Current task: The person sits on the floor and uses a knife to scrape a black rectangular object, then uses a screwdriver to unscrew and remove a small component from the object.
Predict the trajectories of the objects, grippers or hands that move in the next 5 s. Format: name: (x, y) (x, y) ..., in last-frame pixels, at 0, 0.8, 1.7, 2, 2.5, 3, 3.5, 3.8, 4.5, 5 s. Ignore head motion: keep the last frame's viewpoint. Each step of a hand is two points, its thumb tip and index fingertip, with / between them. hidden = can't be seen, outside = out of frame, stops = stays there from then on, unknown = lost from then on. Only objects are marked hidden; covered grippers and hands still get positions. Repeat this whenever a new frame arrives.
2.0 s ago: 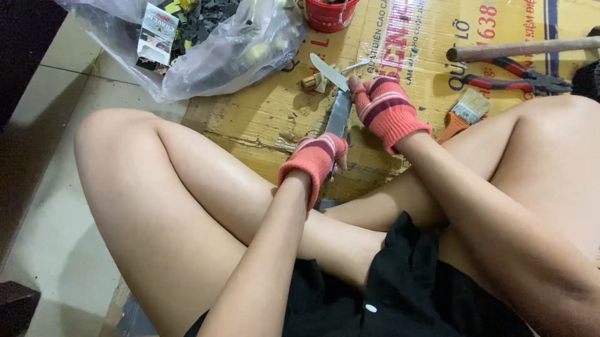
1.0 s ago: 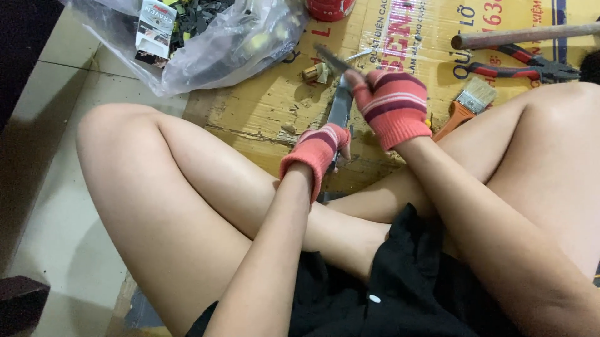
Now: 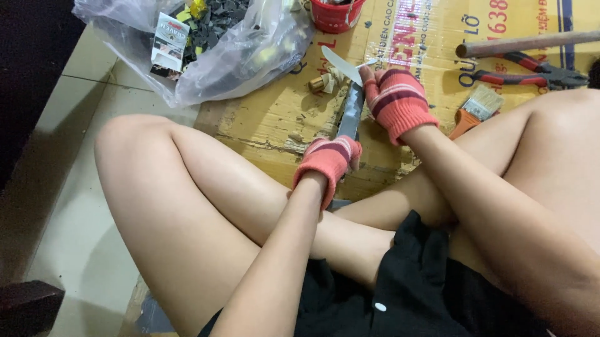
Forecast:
knife with yellow handle: (349, 71) (350, 73) (391, 55) (355, 63) (345, 80) (356, 64) stops
left hand: (352, 167)/(344, 167) (348, 171)/(344, 166) (351, 166)/(344, 167) (353, 163)/(346, 165) (353, 163)/(352, 163) (355, 168)/(349, 168) (351, 164)/(348, 164) (351, 163)/(349, 163) (349, 158)/(348, 161) (350, 157)/(351, 156)
right hand: (365, 79)/(375, 97) (369, 83)/(373, 104) (379, 73)/(389, 77) (369, 70)/(370, 88) (363, 83)/(365, 103) (369, 67)/(370, 97) (368, 76)/(368, 103) (373, 78)/(370, 105) (362, 80)/(373, 96) (362, 71)/(378, 95)

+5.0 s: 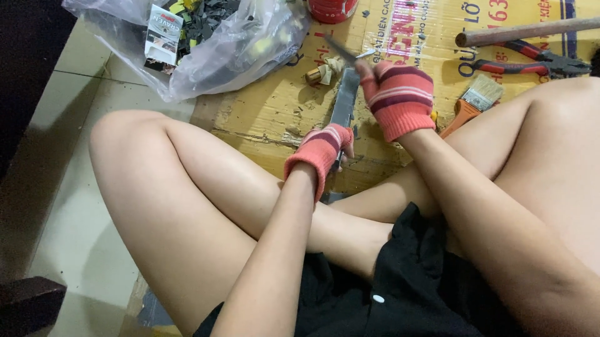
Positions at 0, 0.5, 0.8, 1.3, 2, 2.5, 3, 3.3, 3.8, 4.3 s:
knife with yellow handle: (348, 58) (351, 49) (341, 51) (339, 63) (339, 71) (340, 77) (340, 83) (338, 92) (386, 72) (388, 70)
left hand: (347, 151)/(348, 150) (350, 156)/(344, 157) (349, 158)/(340, 159) (352, 160)/(342, 160) (354, 166)/(344, 160) (351, 167)/(342, 164) (344, 164)/(347, 163) (344, 159)/(338, 159) stops
right hand: (358, 62)/(375, 87) (366, 50)/(370, 74) (357, 49)/(368, 77) (354, 59)/(368, 90) (358, 73)/(371, 99) (360, 79)/(374, 105) (359, 84)/(373, 111) (359, 94)/(371, 119) (384, 68)/(387, 82) (380, 48)/(393, 89)

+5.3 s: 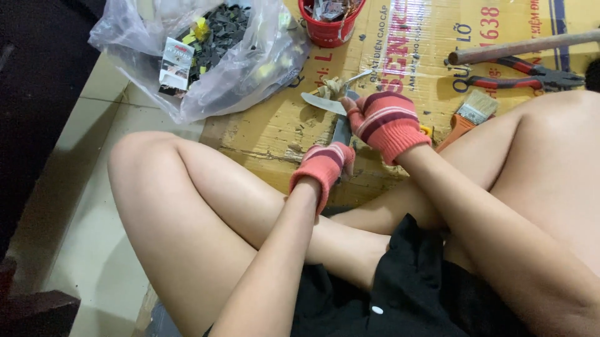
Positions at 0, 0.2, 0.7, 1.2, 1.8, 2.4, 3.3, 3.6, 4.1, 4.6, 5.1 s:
knife with yellow handle: (333, 107) (334, 102) (347, 79) (345, 84) (343, 85) (335, 95) (337, 91) (337, 91) (338, 93) (339, 95) (341, 98)
right hand: (349, 109)/(360, 118) (351, 104)/(355, 117) (369, 92)/(367, 104) (361, 84)/(367, 118) (360, 89)/(371, 120) (346, 111)/(351, 123) (353, 94)/(358, 113) (354, 95)/(359, 115) (355, 97)/(359, 122) (356, 102)/(362, 123) (361, 105)/(365, 127)

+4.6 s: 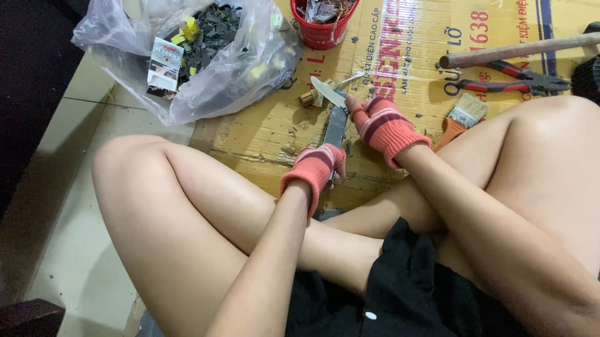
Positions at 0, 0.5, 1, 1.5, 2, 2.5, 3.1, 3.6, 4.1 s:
knife with yellow handle: (334, 97) (336, 101) (333, 106) (368, 88) (352, 74) (330, 98) (326, 108) (332, 99) (333, 102)
left hand: (336, 168)/(344, 174) (337, 166)/(344, 175) (337, 169)/(337, 170) (341, 172)/(337, 172) (342, 177)/(338, 173) (339, 179)/(336, 174) (340, 180)/(329, 172) (341, 174)/(332, 171) (341, 173)/(334, 167)
right hand: (351, 105)/(356, 126) (355, 107)/(359, 130) (352, 115)/(356, 131) (359, 99)/(378, 75) (352, 84)/(364, 94) (345, 100)/(358, 119) (340, 108)/(354, 131) (349, 103)/(357, 122) (350, 107)/(359, 128)

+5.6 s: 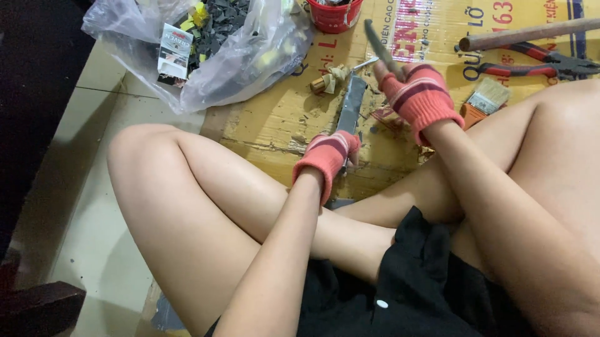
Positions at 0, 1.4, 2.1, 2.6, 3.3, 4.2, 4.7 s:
knife with yellow handle: (383, 54) (339, 90) (340, 92) (339, 95) (336, 88) (357, 73) (346, 74)
black rectangular bar: (349, 115) (349, 117) (349, 117) (348, 117) (345, 113) (350, 103) (350, 103)
left hand: (352, 162)/(346, 162) (355, 162)/(348, 160) (356, 163)/(351, 161) (354, 162)/(351, 161) (352, 134)/(350, 139) (378, 136)/(338, 124) (353, 141)/(352, 139)
right hand: (376, 70)/(384, 90) (356, 91)/(372, 117) (357, 94)/(369, 121) (359, 99)/(370, 123) (350, 98)/(371, 117) (378, 86)/(379, 101) (362, 74)/(373, 98)

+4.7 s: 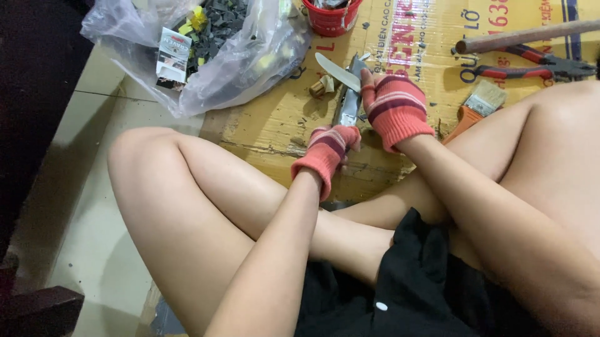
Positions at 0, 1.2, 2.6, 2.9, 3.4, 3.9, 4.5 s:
knife with yellow handle: (345, 77) (344, 88) (381, 46) (381, 44) (393, 51) (359, 59) (344, 75)
right hand: (360, 77)/(372, 100) (364, 95)/(372, 119) (380, 59)/(399, 80) (381, 60)/(398, 78) (384, 63)/(406, 78) (373, 64)/(374, 91) (361, 78)/(366, 107)

